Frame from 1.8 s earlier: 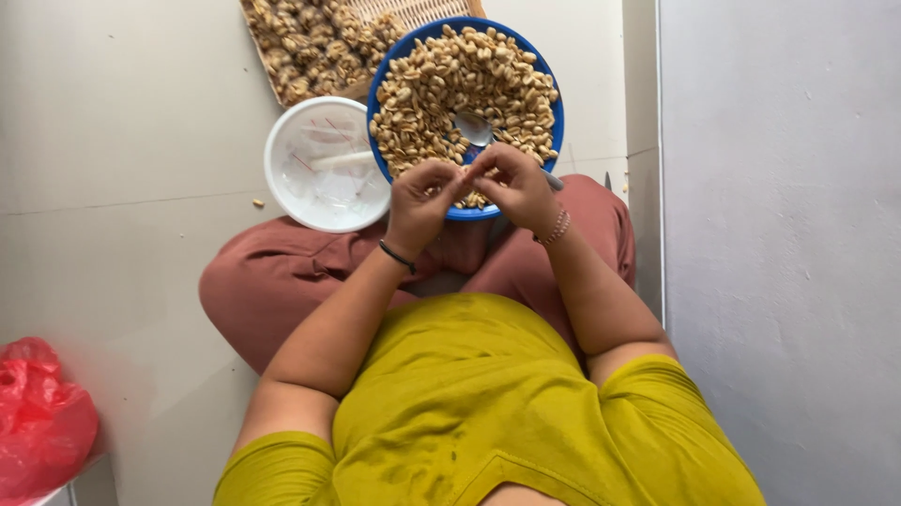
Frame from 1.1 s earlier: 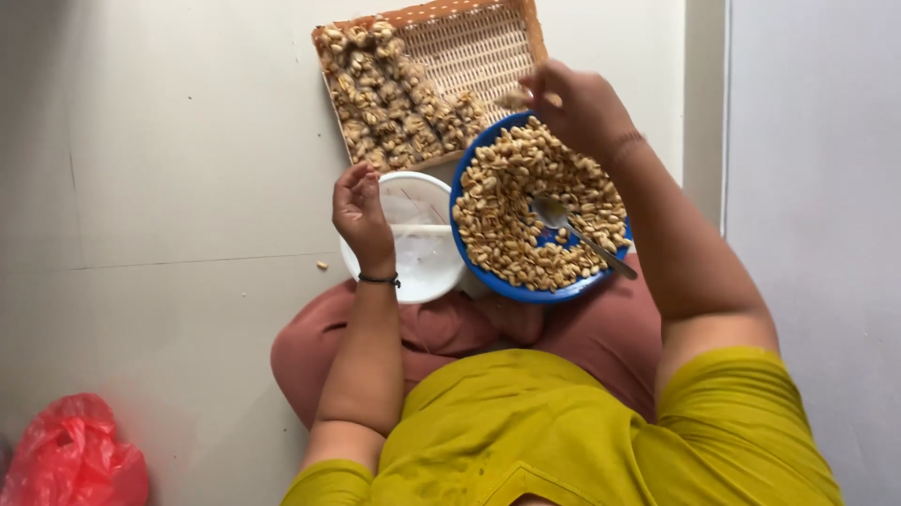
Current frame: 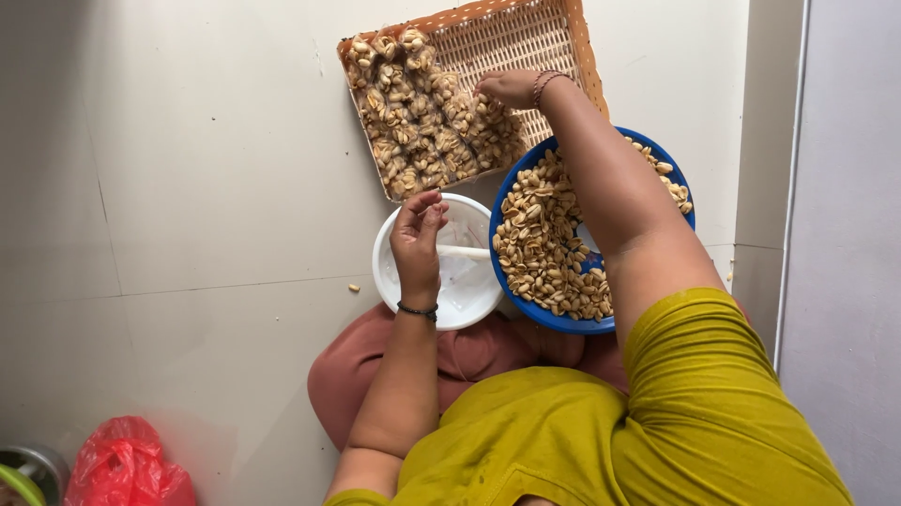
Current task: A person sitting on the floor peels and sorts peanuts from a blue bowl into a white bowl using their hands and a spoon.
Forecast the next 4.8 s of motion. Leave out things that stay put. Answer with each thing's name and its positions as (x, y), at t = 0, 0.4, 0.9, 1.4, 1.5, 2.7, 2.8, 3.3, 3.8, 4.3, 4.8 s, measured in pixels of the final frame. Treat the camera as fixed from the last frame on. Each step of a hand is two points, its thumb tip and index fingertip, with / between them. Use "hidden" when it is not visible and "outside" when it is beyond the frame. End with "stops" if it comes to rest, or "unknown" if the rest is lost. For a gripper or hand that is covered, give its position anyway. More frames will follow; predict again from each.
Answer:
small clear plastic peanut pouch: hidden hidden hidden hidden hidden hidden hidden (427, 250) (570, 340) (598, 339) (604, 330)
left hand: (435, 211)/(435, 195) (440, 214)/(440, 197) (439, 213)/(438, 199) (438, 214)/(437, 198) (438, 214)/(438, 199) (408, 222)/(403, 214) (423, 234)/(414, 229) (431, 257)/(424, 250) (565, 365)/(556, 348) (593, 344)/(583, 340) (590, 327)/(592, 325)
right hand: (482, 87)/(478, 96) (488, 99)/(479, 96) (484, 68)/(477, 88) (481, 72)/(474, 84) (481, 71)/(480, 82) (614, 399)/(606, 408) (608, 379)/(608, 394) (614, 401)/(602, 393) (614, 343)/(603, 315) (610, 330)/(619, 328) (606, 350)/(619, 350)

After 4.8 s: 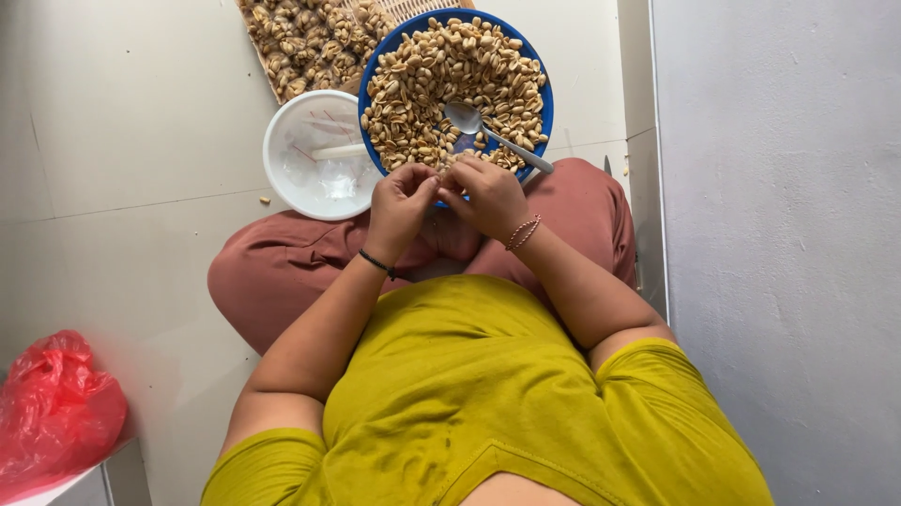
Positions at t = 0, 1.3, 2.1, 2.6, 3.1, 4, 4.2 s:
left hand: (434, 181)/(437, 180) (429, 188)/(421, 190) (454, 210)/(436, 153) (452, 205)/(445, 160) (454, 197)/(446, 162) (455, 204)/(449, 169) (450, 204)/(449, 170)
right hand: (439, 190)/(449, 188) (448, 179)/(441, 185) (456, 185)/(434, 185) (450, 196)/(437, 188) (448, 201)/(442, 197) (462, 194)/(443, 192) (451, 202)/(443, 193)

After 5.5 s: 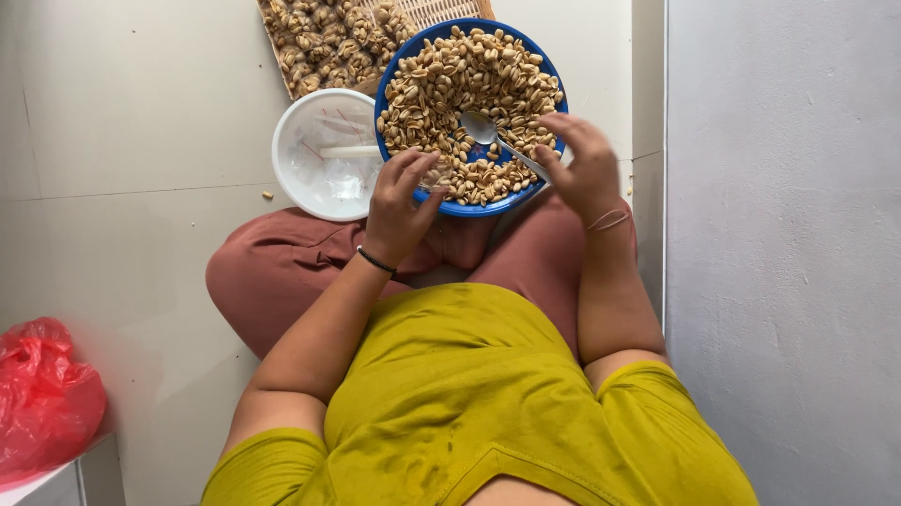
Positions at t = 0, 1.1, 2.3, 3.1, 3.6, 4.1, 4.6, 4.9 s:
small clear plastic peanut pouch: (431, 180) (405, 172) (364, 159) (374, 158) stops
metal spoon: (507, 146) (520, 128) (434, 173) (454, 169) (437, 168) (482, 159) (456, 181) (501, 174)
left hand: (447, 188)/(438, 153) (423, 183)/(406, 148) (385, 164)/(359, 133) (392, 165)/(367, 133) stops
right hand: (537, 150)/(536, 121) (591, 123)/(583, 118) (464, 224)/(452, 215) (486, 202)/(482, 200) (455, 190)/(442, 180) (527, 178)/(506, 172) (492, 199)/(476, 193) (546, 170)/(531, 174)

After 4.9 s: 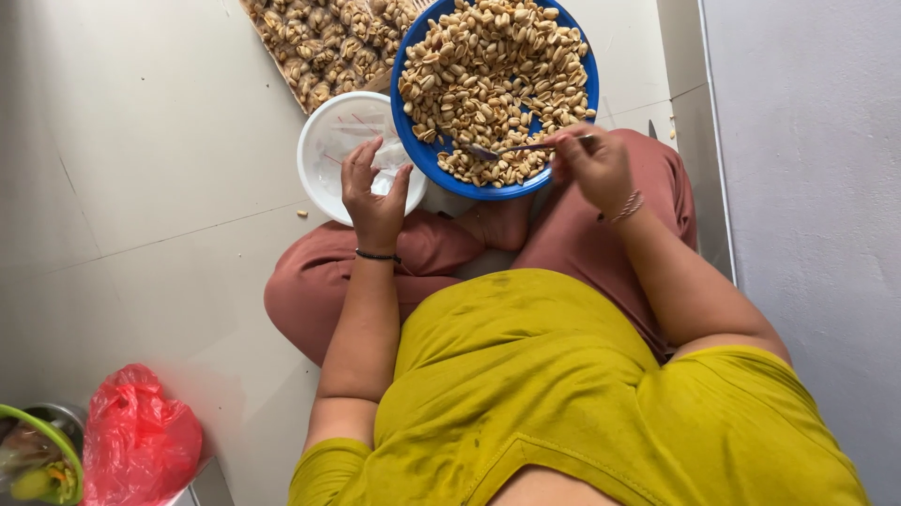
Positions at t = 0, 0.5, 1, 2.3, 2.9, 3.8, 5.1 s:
small clear plastic peanut pouch: (390, 159) (397, 160) (422, 139) (462, 140) (445, 152) (444, 152) (467, 135)
metal spoon: (518, 148) (542, 112) (547, 107) (493, 136) (549, 114) (559, 102) (517, 127)
left hand: (411, 166)/(379, 138) (419, 166)/(389, 136) (438, 146)/(419, 113) (475, 148)/(458, 108) (459, 153)/(443, 136) (459, 157)/(441, 137) (487, 146)/(461, 122)
right hand: (563, 134)/(548, 141) (574, 98)/(562, 103) (604, 83)/(578, 96) (502, 137)/(497, 137) (610, 84)/(586, 111) (609, 73)/(588, 89) (539, 130)/(530, 129)

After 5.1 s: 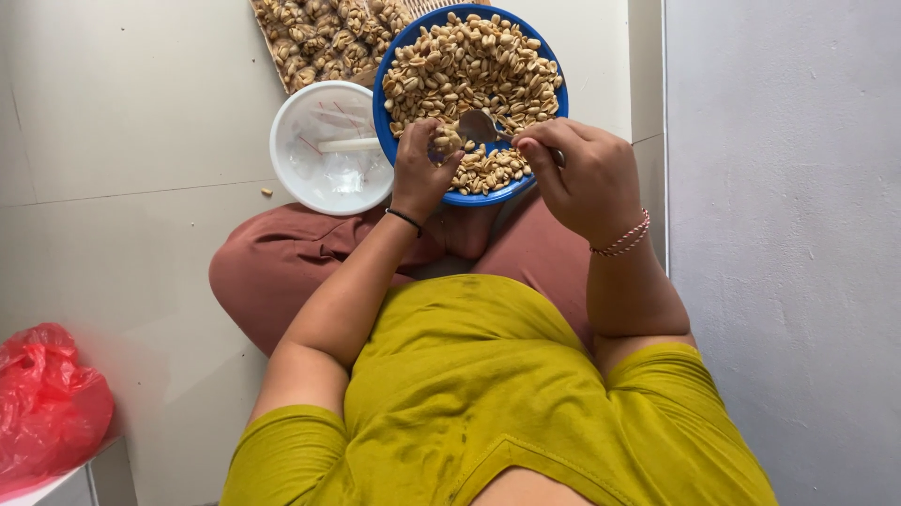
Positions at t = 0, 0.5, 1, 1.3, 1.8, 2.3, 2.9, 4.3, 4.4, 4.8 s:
small clear plastic peanut pouch: (446, 142) (431, 145) (424, 146) (427, 146) (421, 148) (423, 146) (420, 147) (442, 155) (446, 158) (451, 160)
metal spoon: (505, 136) (539, 113) (528, 119) (535, 115) (519, 119) (522, 128) (531, 120) (476, 125) stops
left hand: (463, 157)/(443, 129) (439, 158)/(421, 129) (433, 161)/(417, 131) (432, 163)/(419, 133) (430, 161)/(417, 133) (438, 162)/(417, 132) (433, 161)/(414, 132) (450, 170)/(447, 150) (459, 180)/(449, 152) (461, 179)/(454, 164)
right hand: (526, 142)/(517, 141) (571, 98)/(560, 110) (574, 97)/(557, 110) (590, 94)/(571, 106) (555, 115)/(543, 121) (565, 103)/(550, 117) (582, 99)/(566, 110) (451, 160)/(455, 140) (459, 157)/(460, 141) (466, 148)/(463, 140)

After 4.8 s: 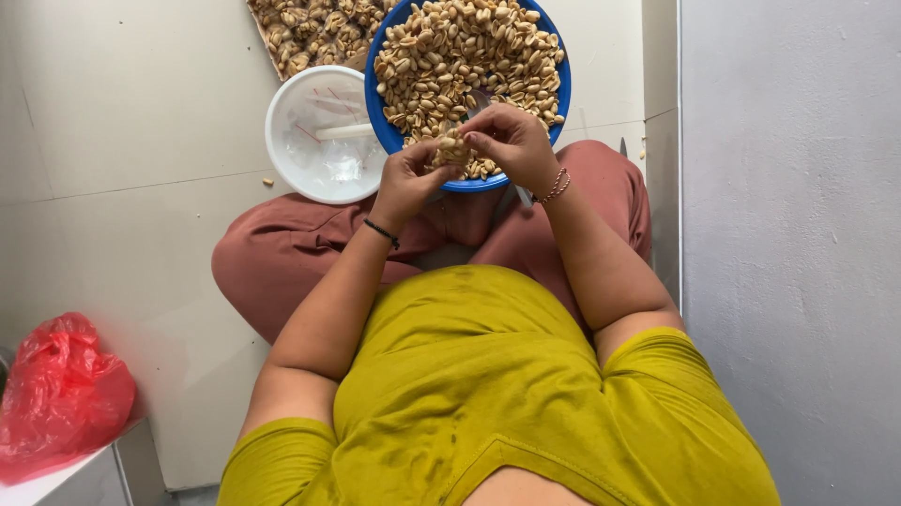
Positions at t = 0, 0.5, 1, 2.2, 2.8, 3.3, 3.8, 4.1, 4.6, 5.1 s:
small clear plastic peanut pouch: (452, 149) (447, 152) (448, 151) (449, 152) outside outside outside outside stops
left hand: (463, 169)/(455, 153) (458, 171)/(453, 165) (464, 167)/(458, 148) (450, 159)/(448, 154) (326, 80)/(326, 71) (342, 73)/(341, 64) (345, 74)/(344, 65) (348, 77)/(347, 66) (349, 81)/(350, 73) (305, 116)/(305, 110)
right hand: (467, 136)/(464, 128) (461, 145)/(462, 138) (455, 151)/(457, 131) (452, 166)/(453, 141) outside outside outside outside outside (457, 67)/(456, 61)

